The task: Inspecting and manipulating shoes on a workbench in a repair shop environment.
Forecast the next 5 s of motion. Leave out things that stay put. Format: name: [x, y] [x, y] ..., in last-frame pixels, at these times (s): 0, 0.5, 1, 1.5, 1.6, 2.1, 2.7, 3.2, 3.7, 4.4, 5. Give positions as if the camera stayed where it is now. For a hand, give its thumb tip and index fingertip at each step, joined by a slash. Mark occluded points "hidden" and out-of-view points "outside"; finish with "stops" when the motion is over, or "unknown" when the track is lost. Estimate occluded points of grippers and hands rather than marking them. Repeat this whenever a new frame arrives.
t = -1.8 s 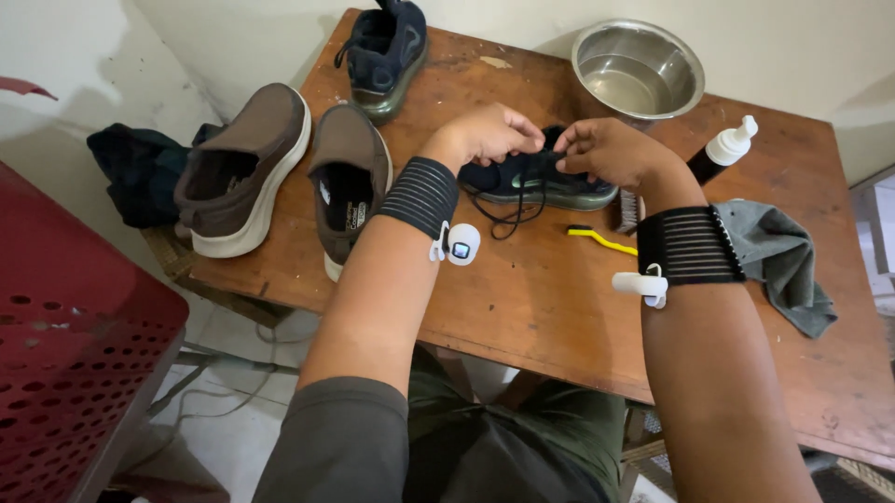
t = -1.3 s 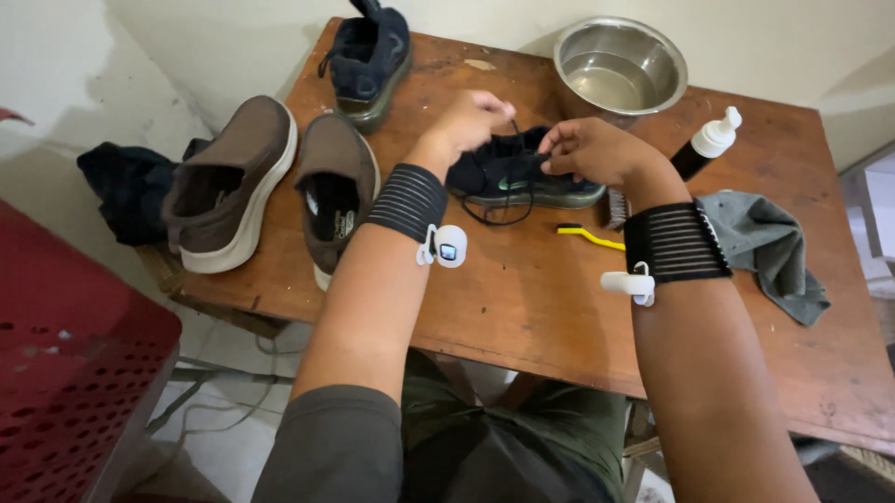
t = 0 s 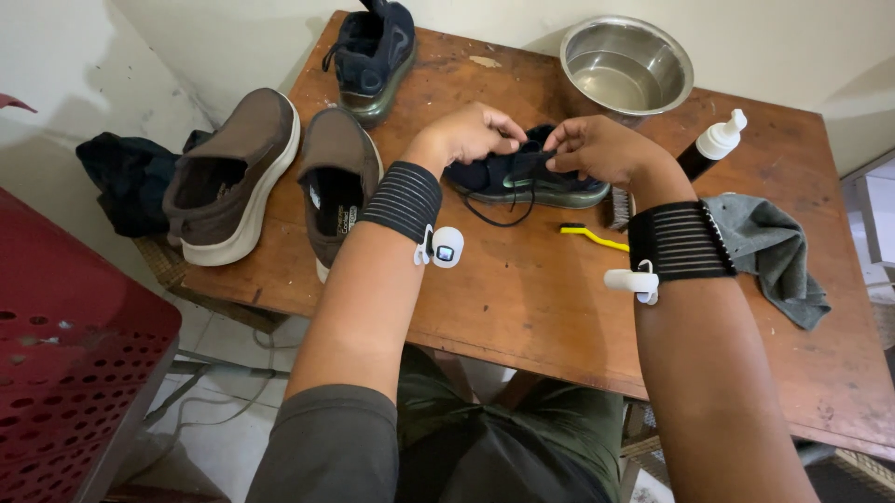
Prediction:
black shoelace: [517, 182] [516, 128] [510, 146] [531, 166] [530, 166] [536, 172] [533, 176] [532, 171] [531, 157] [528, 173] [511, 159]
left hand: [516, 148]/[522, 142] [489, 99]/[496, 102] [431, 61]/[439, 59] [523, 131]/[527, 116] [523, 140]/[525, 129] [517, 144]/[519, 137] [510, 104]/[526, 70] [509, 145]/[515, 154] [521, 108]/[512, 92] [514, 156]/[525, 156] [511, 148]/[514, 154]
right hand: [550, 170]/[547, 153] [548, 165]/[545, 157] [548, 166]/[544, 157] [562, 149]/[555, 128] [564, 147]/[558, 128] [572, 138]/[567, 127] [555, 152]/[542, 139] [552, 154]/[539, 156] [550, 159]/[534, 160] stops

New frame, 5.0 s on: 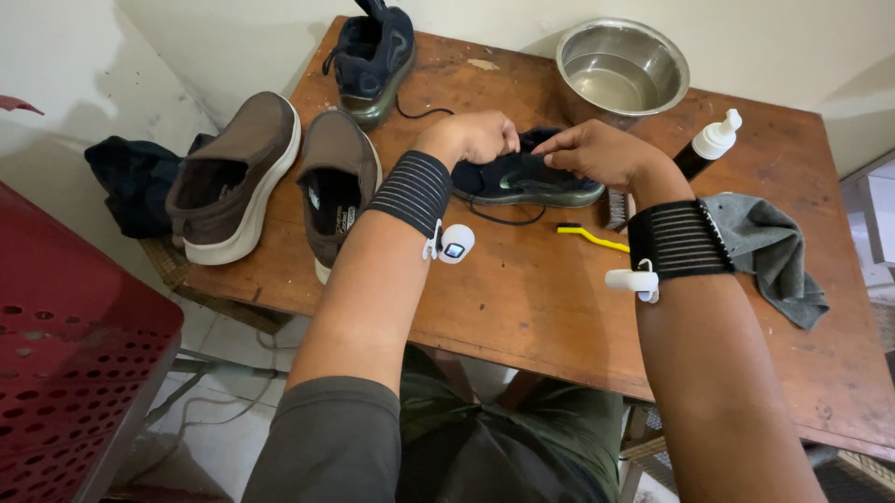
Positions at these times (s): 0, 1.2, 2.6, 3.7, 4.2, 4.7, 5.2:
black sneaker with green swoosh: [529, 173] [527, 171] [526, 172] [519, 171] [517, 169] [519, 167] [552, 156]
black shoelace: [512, 159] [511, 157] [516, 171] [513, 151] [497, 122] [489, 121] [489, 120]
left hand: [511, 148]/[515, 155] [513, 150]/[511, 150] [521, 140]/[518, 137] [522, 126]/[511, 131] [487, 85]/[489, 104] [460, 96]/[481, 97] [474, 107]/[476, 109]
right hand: [547, 163]/[534, 155] [548, 163]/[538, 156] [531, 146]/[540, 159] [529, 144]/[546, 158] [531, 143]/[544, 160] [533, 148]/[538, 132] [488, 248]/[461, 187]

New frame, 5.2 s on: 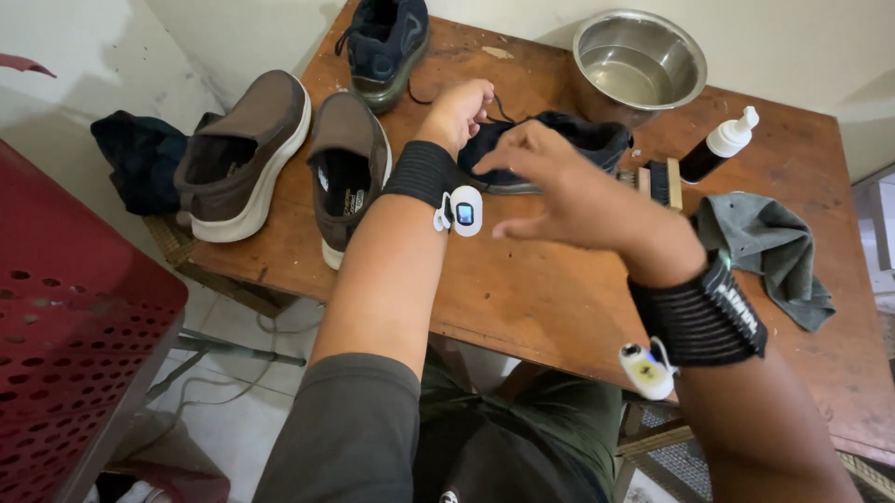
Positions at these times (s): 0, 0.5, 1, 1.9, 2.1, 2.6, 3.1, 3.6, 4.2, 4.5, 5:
black sneaker with green swoosh: [559, 142] [559, 142] [559, 142] [559, 142] [559, 142] [559, 142] [533, 157] [526, 155] [526, 156] [526, 157] [514, 163]
black shoelace: [501, 109] [501, 107] [499, 105] [419, 99] [419, 100] [507, 108] [508, 110] [507, 102] [503, 126] [426, 101] [427, 102]
left hand: [486, 95]/[489, 97] [491, 95]/[490, 102] [490, 97]/[494, 103] [494, 101]/[496, 101] [501, 93]/[498, 107] [499, 82]/[490, 85] [513, 72]/[506, 94] [483, 69]/[486, 80] [465, 71]/[454, 66] [497, 98]/[511, 80] [515, 120]/[515, 114]
right hand: [497, 237]/[474, 173] [478, 228]/[466, 180] [495, 221]/[457, 180] [497, 222]/[453, 178] [497, 224]/[454, 179] [537, 199]/[494, 137] [550, 154]/[547, 112] [537, 154]/[532, 120] [538, 154]/[534, 122] [538, 156]/[534, 123] [534, 158]/[529, 141]

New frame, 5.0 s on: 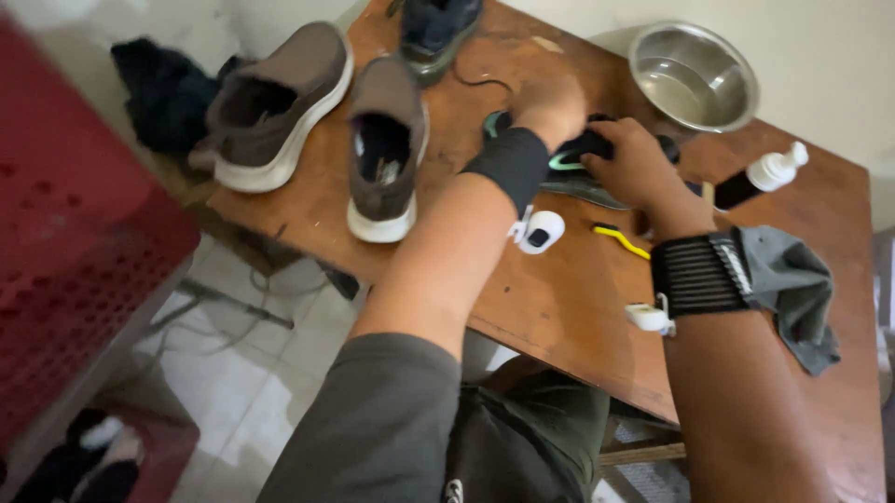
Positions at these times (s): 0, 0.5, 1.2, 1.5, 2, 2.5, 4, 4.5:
black sneaker with green swoosh: [573, 159] [585, 163] [580, 160] [579, 162] [589, 172] [598, 166] stops
black shoelace: [482, 81] [485, 82] [485, 83] [489, 85] [498, 87] [587, 122] [575, 103] [589, 119]
left hand: [570, 116]/[570, 110] [584, 110]/[580, 111] [559, 106]/[560, 110] [582, 115]/[554, 115] [608, 127]/[583, 129] [579, 118]/[584, 126] [565, 71]/[569, 69] [583, 109]/[587, 115]
right hand: [586, 158]/[583, 140] [592, 156]/[584, 138] [592, 162]/[593, 127] [594, 162]/[592, 129] [595, 165]/[594, 143] [605, 163]/[603, 136] [608, 151]/[606, 138] [616, 144]/[607, 140]

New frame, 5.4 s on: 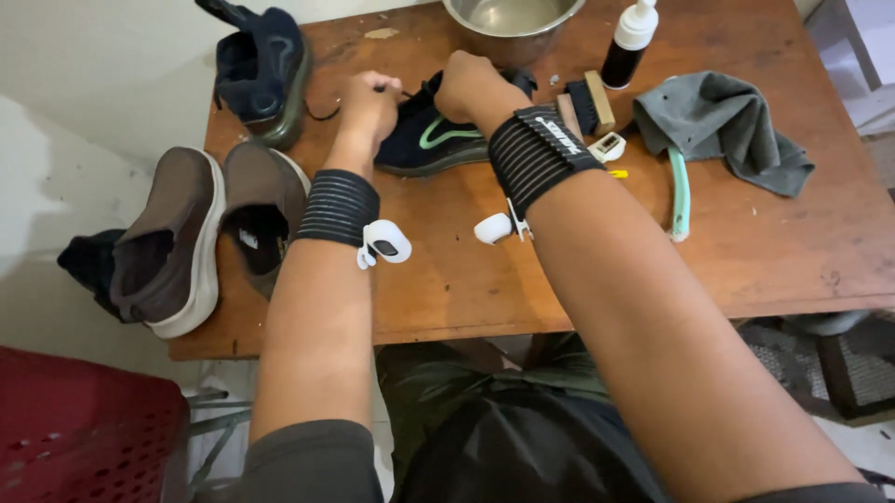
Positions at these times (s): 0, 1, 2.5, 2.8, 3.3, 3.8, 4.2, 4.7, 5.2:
black sneaker with green swoosh: [439, 133] [436, 130] [418, 142] stops
black shoelace: [408, 95] [400, 105] [404, 77] [309, 118] [408, 81] [310, 115] [311, 114] [378, 69] [310, 114]
left hand: [397, 77]/[400, 86] [377, 84]/[380, 78] [379, 85]/[396, 61] [396, 98]/[421, 85] [391, 93]/[404, 93] [395, 102]/[426, 90] [404, 94]/[421, 99] [345, 40]/[357, 27] [404, 100]/[413, 97]
right hand: [450, 90]/[457, 102] [447, 105]/[446, 114] [421, 118]/[423, 103] stops

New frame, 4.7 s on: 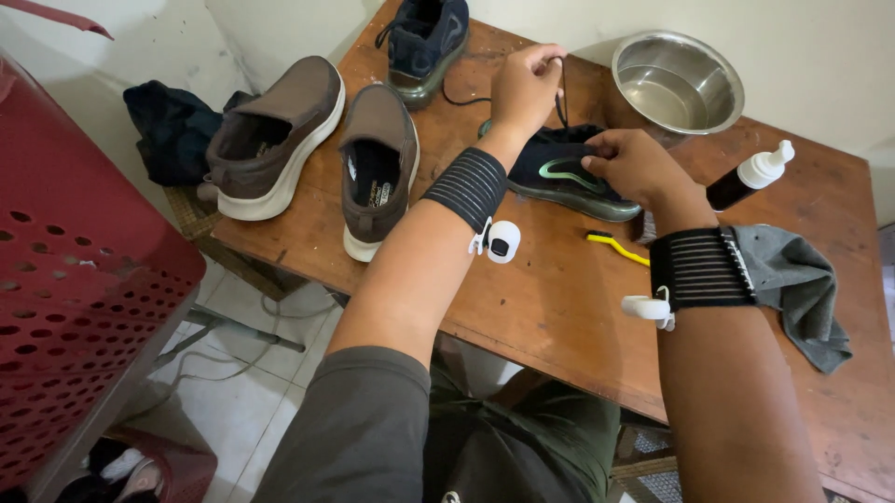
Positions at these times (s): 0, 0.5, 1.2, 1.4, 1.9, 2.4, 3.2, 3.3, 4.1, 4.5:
black shoelace: [564, 98] [474, 101] [573, 123] [585, 120] [569, 110] [547, 125] [460, 104] stops
left hand: [555, 60]/[569, 56] [562, 133]/[568, 135] [561, 122]/[562, 117] [550, 117]/[543, 100] [565, 101]/[565, 97] [540, 91]/[551, 90] [565, 130]/[571, 132] [566, 131]/[566, 134] [567, 114]/[559, 117] [567, 125]/[559, 97]
right hand: [586, 161]/[587, 145] [583, 160]/[580, 148] [605, 118]/[608, 116] [643, 112]/[634, 112] [626, 117]/[640, 110] [585, 154]/[586, 153] stops

